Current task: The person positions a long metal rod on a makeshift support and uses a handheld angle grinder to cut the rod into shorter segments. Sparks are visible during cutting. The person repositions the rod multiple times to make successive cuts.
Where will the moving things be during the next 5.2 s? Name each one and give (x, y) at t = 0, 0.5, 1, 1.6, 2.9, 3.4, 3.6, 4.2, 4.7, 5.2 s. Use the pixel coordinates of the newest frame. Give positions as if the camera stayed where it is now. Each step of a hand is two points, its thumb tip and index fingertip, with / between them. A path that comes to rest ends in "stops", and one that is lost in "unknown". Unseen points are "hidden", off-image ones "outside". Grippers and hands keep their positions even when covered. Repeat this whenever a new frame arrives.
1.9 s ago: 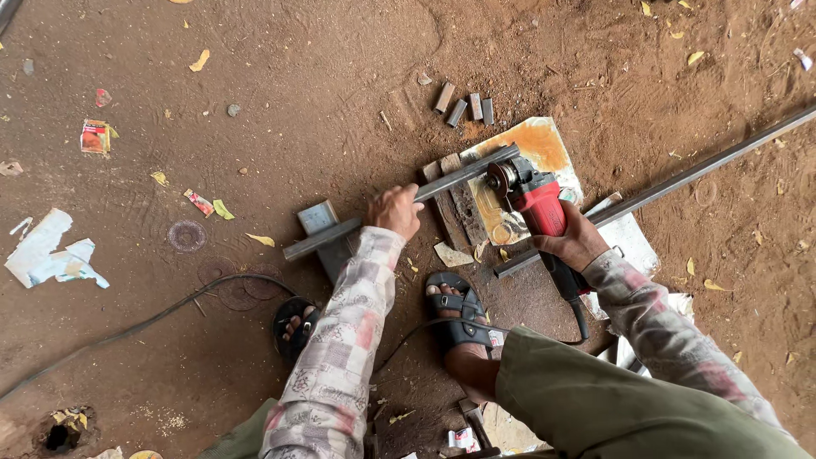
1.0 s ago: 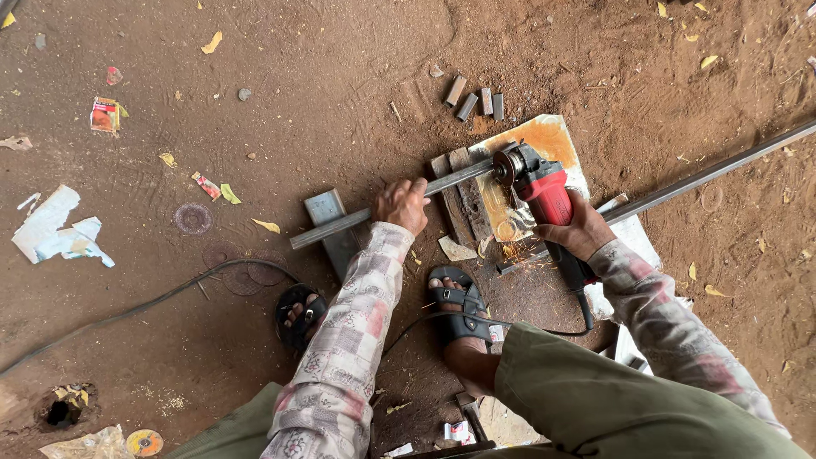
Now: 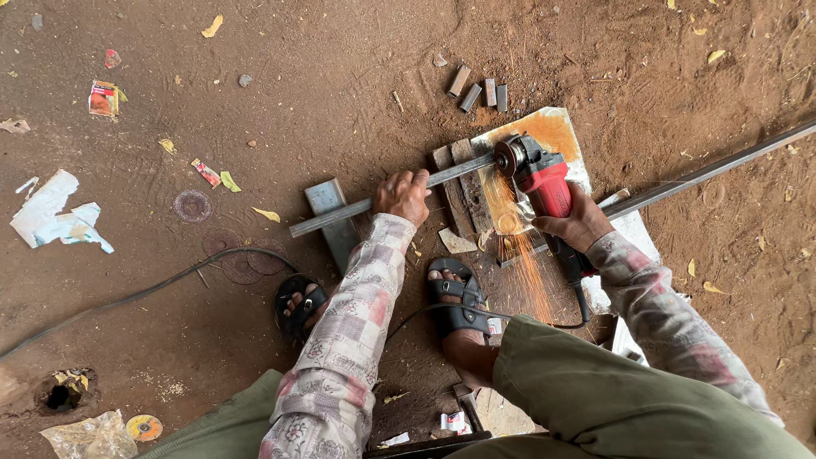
red and black angle grinder: (548, 191) (548, 189) (548, 188) (548, 186) (548, 188) (606, 181) (612, 184) (590, 196) (586, 194) (579, 197)
square metal rod: (405, 191) (405, 190) (405, 190) (404, 191) (405, 192) (406, 182) (416, 185) (418, 185) stops
short cut piece of metal rod: hidden hidden hidden hidden hidden (518, 111) (456, 100) stops
left hand: (423, 187)/(422, 171) (424, 188)/(422, 171) (420, 186)/(421, 170) (419, 188)/(421, 171) (420, 185)/(421, 171) (417, 184)/(412, 172) (420, 189)/(417, 182) (404, 186)/(405, 180) (424, 184)/(416, 168) (421, 177)/(417, 182)
right hand: (535, 225)/(552, 185) (534, 223)/(552, 185) (535, 223)/(553, 186) (536, 220)/(551, 183) (537, 221)/(551, 185) (590, 211)/(599, 187) (594, 209)/(603, 182) (578, 219)/(588, 191) (574, 220)/(583, 191) (565, 224)/(577, 190)

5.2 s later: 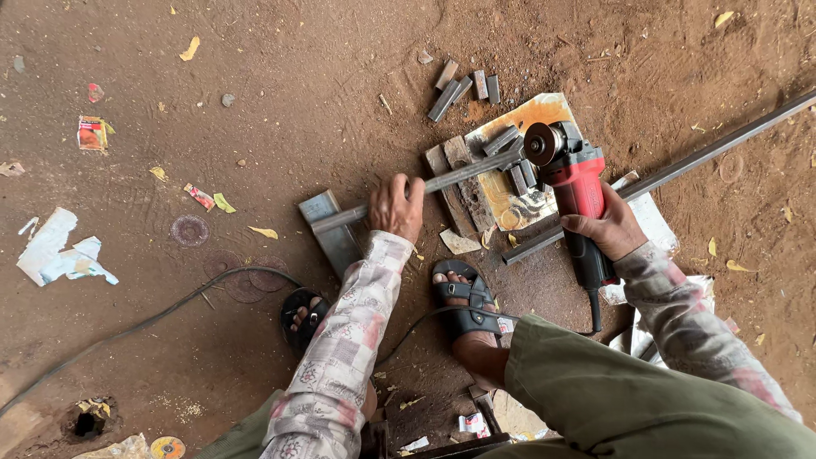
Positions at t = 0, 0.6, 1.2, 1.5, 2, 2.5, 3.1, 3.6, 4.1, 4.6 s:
red and black angle grinder: (578, 191) (552, 191) (544, 190) (542, 188) (543, 187) (539, 179) stops
left hand: (414, 182)/(411, 188) (427, 179)/(419, 175) (419, 178)/(418, 165) stops
right hand: (564, 221)/(576, 183) (541, 228)/(555, 183) (533, 227)/(547, 181) (532, 227)/(546, 184) (533, 225)/(548, 184) (528, 214)/(545, 178) stops

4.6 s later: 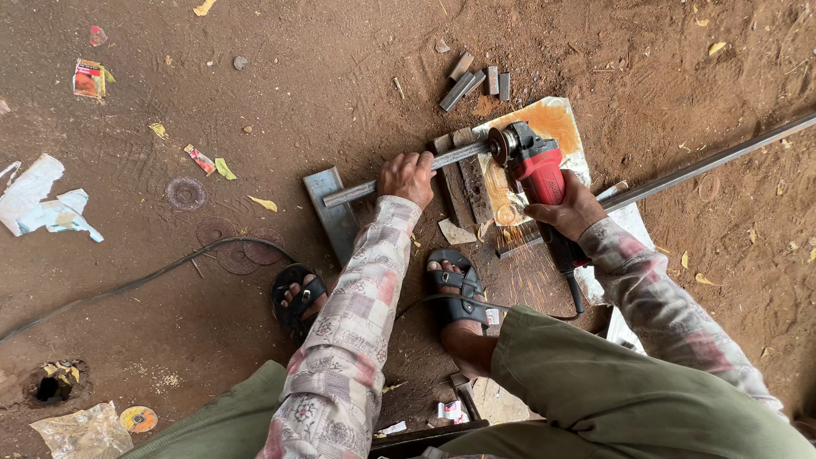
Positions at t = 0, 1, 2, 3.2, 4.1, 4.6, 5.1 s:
red and black angle grinder: (542, 179) (553, 188) (548, 195) (543, 187) (543, 184) (543, 182) (552, 191)
right hand: (527, 213)/(549, 179) (541, 224)/(558, 187) (535, 227)/(553, 191) (531, 218)/(549, 185) (533, 215)/(549, 185) (530, 216)/(552, 182) (540, 217)/(551, 184)

